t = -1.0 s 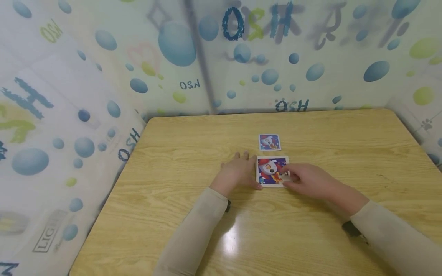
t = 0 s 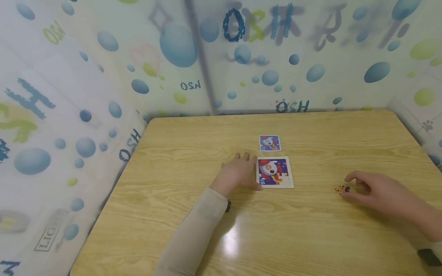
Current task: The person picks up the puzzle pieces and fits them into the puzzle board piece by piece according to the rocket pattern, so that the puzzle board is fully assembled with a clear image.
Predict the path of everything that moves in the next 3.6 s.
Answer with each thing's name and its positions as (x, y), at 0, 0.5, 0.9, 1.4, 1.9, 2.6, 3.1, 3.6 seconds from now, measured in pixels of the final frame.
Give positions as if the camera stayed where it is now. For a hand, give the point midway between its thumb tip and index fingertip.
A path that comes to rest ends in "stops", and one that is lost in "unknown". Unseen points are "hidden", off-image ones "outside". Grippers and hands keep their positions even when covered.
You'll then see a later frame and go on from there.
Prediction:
purple and orange puzzle piece: (343, 190) (343, 191) (332, 187) (318, 185) (306, 182) (287, 179) (283, 178) (283, 179)
right hand: (338, 190) (340, 194) (329, 189) (315, 188) (303, 185) (285, 182) (282, 182) (281, 181)

